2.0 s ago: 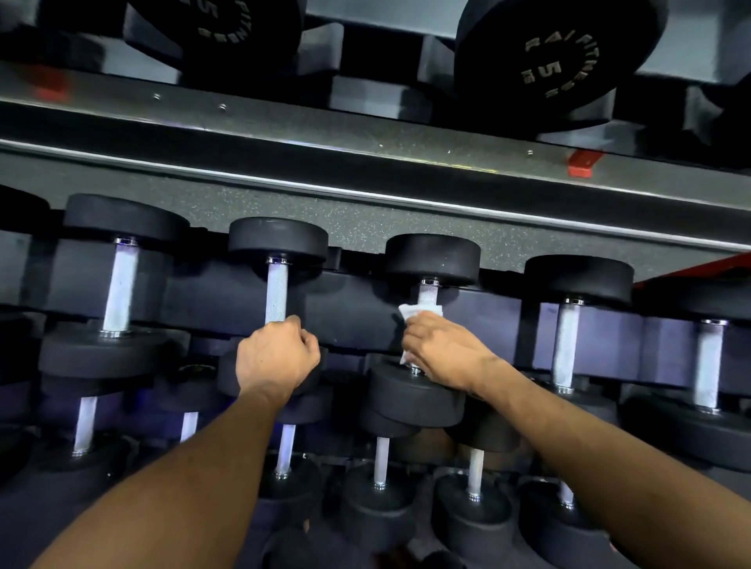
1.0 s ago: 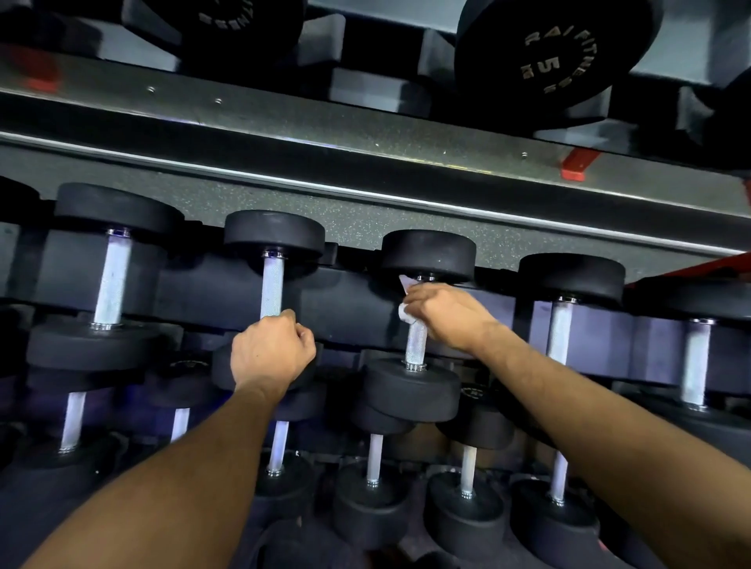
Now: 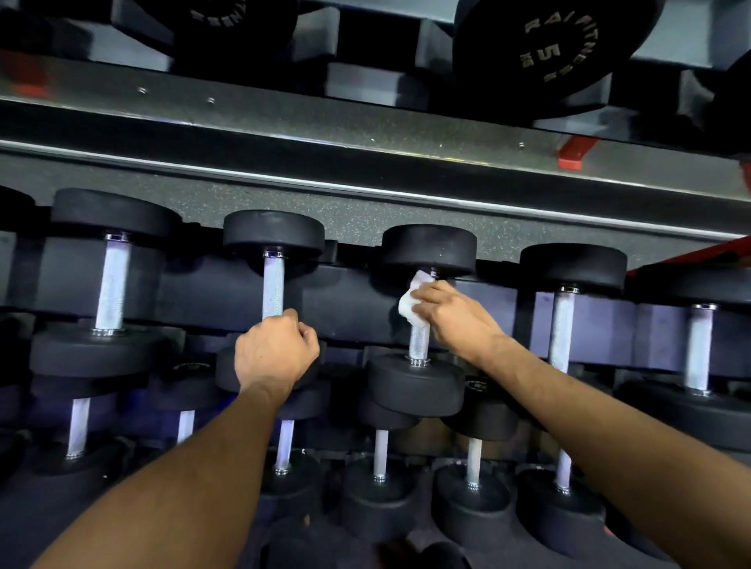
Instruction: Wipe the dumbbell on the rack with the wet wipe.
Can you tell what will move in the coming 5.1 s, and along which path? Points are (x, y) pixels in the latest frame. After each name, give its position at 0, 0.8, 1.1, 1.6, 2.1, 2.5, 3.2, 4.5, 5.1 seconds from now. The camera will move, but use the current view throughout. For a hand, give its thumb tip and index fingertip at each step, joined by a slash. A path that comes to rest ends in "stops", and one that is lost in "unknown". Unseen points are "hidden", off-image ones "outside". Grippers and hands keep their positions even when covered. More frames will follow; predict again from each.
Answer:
white wet wipe: (412, 300) (411, 295) (411, 333) (418, 333) (423, 346) (431, 322) (433, 311) (411, 300) (431, 304)
right hand: (431, 321)/(417, 313) (422, 303)/(420, 296) (419, 337)/(419, 337) (420, 340)/(426, 341) (428, 345)/(432, 343) (443, 333)/(435, 337) (440, 310)/(425, 304) (433, 272)/(406, 284) (435, 306)/(425, 303)

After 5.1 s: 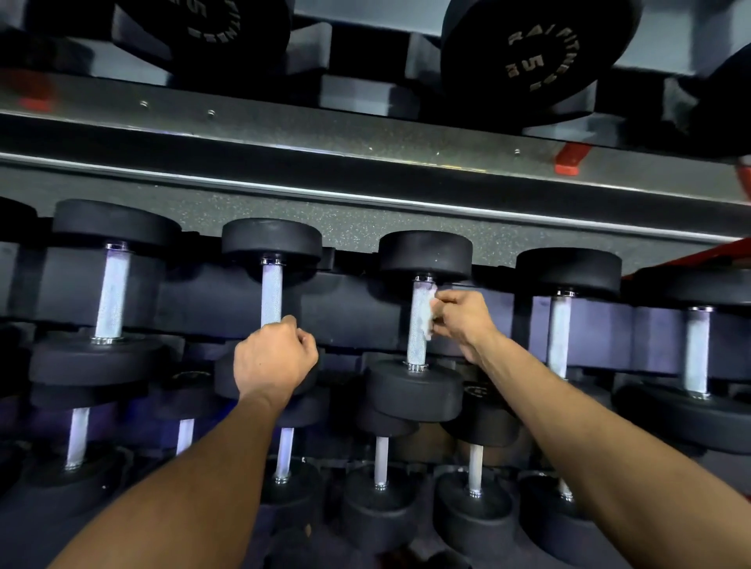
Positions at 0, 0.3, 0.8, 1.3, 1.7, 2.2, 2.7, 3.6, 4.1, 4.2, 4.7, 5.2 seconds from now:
white wet wipe: (428, 310) (420, 335) (408, 297) (405, 296) (402, 312) (409, 305) (439, 338) (547, 327) (544, 319) stops
left hand: (297, 336)/(290, 349) (296, 335)/(290, 346) (296, 334)/(289, 348) (296, 337)/(288, 350) (296, 335)/(289, 348) (296, 335)/(290, 346) (306, 337)/(301, 350) (467, 351)/(457, 362) (459, 353)/(449, 362) stops
right hand: (432, 312)/(423, 308) (421, 346)/(427, 334) (420, 327)/(413, 329) (429, 339)/(426, 333) (411, 343)/(414, 342) (431, 328)/(418, 318) (457, 348)/(443, 338) (558, 337)/(554, 336) (549, 346)/(544, 340) (550, 332)/(545, 327) (562, 347)/(542, 341) (558, 340)/(541, 335)

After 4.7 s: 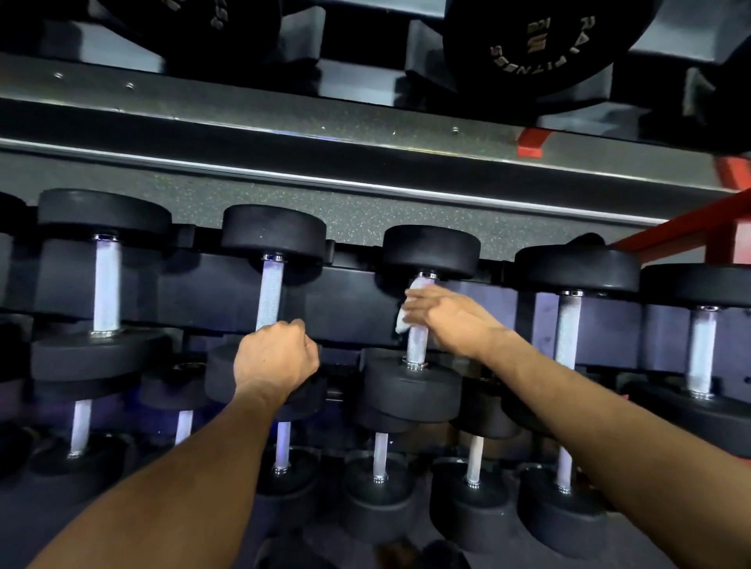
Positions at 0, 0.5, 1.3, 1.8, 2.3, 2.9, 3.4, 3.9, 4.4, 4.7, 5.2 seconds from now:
white wet wipe: (408, 304) (407, 301) (405, 321) (406, 306) (413, 292) (428, 317) (429, 340) (422, 318) (413, 307) (414, 320) (433, 318)
right hand: (428, 332)/(410, 325) (424, 325)/(408, 319) (424, 337)/(411, 341) (431, 317)/(414, 310) (432, 299)/(425, 297) (438, 330)/(434, 323) (439, 350)/(421, 348) (427, 311)/(410, 316) (429, 285)/(415, 283) (430, 298)/(409, 303) (437, 293)/(438, 321)

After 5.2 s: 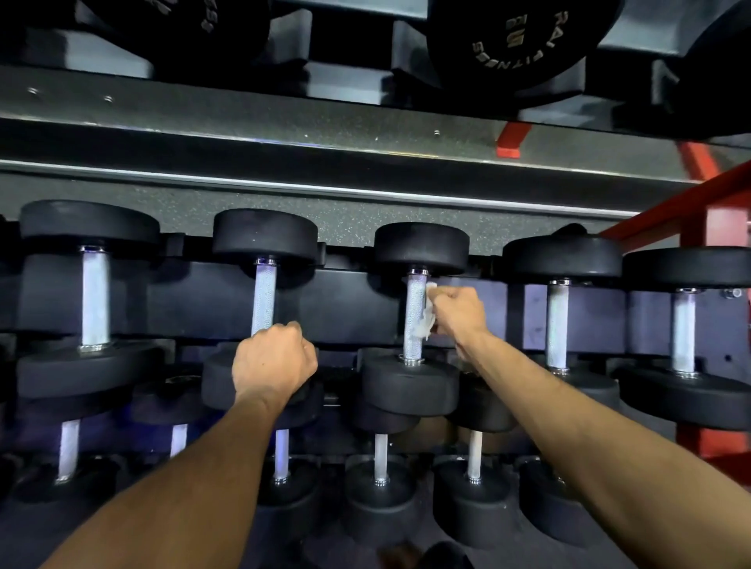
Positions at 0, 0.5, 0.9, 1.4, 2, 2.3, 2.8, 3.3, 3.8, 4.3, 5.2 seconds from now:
white wet wipe: (427, 313) (415, 293) (405, 298) (409, 289) (404, 286) (405, 308) (408, 294) (423, 315) (408, 326) (437, 339) (553, 331)
left hand: (296, 340)/(288, 350) (295, 340)/(288, 349) (294, 340)/(287, 350) (296, 340)/(288, 349) (293, 341)/(287, 351) (294, 342)/(288, 352) (294, 341)/(287, 351) (297, 343)/(290, 351) (297, 343)/(290, 352) (304, 340)/(294, 355) (449, 346)/(439, 355)
right hand: (430, 289)/(432, 316) (414, 303)/(417, 292) (419, 327)/(413, 324) (396, 332)/(396, 327) (426, 336)/(415, 332) (426, 320)/(409, 310) (422, 304)/(415, 299) (426, 300)/(416, 312) (427, 291)/(395, 315) (438, 336)/(434, 340) (570, 339)/(549, 328)

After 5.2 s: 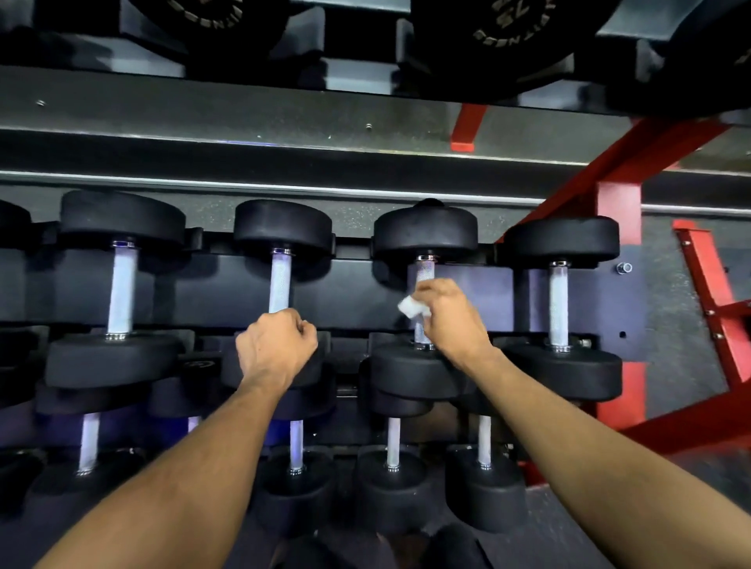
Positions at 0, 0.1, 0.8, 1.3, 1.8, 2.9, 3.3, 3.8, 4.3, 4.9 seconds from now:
white wet wipe: (414, 306) (415, 311) (423, 298) (419, 302) (415, 305) (420, 275) (414, 286) (418, 300) (419, 309) (428, 338)
right hand: (430, 314)/(411, 303) (431, 325)/(413, 313) (412, 334)/(417, 316) (424, 330)/(411, 333) (434, 340)/(423, 343) (432, 317)/(420, 318) (419, 295)/(418, 294) (427, 312)/(422, 313) (429, 318)/(425, 314) (435, 330)/(435, 331)

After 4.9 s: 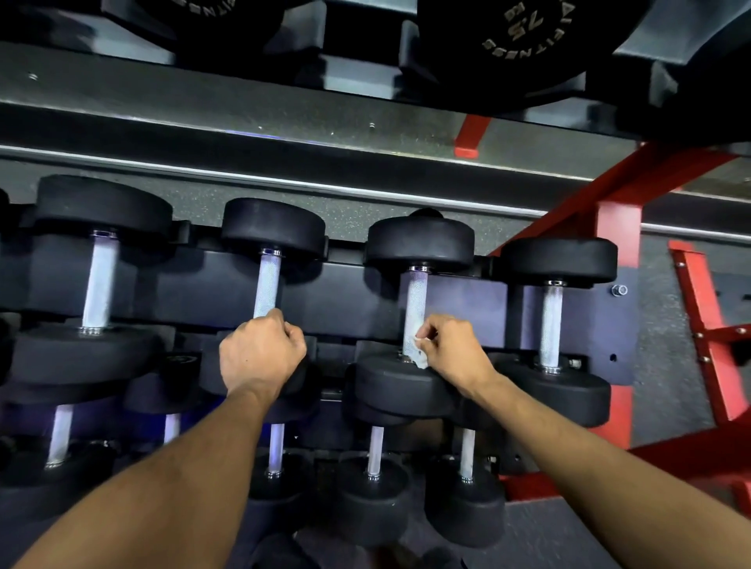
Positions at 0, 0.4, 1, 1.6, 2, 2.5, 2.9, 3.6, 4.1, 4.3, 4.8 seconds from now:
white wet wipe: (417, 351) (423, 307) (427, 342) (422, 305) (411, 312) (408, 301) (408, 301) (418, 303) (414, 289) (410, 291) (396, 308)
right hand: (424, 343)/(423, 344) (434, 303)/(428, 301) (434, 341)/(421, 340) (433, 290)/(420, 291) (423, 284)/(401, 291) (422, 269)/(397, 274) (423, 274)/(398, 277) (428, 286)/(427, 287) (412, 324)/(406, 324) (409, 344)/(411, 347) (427, 335)/(419, 327)

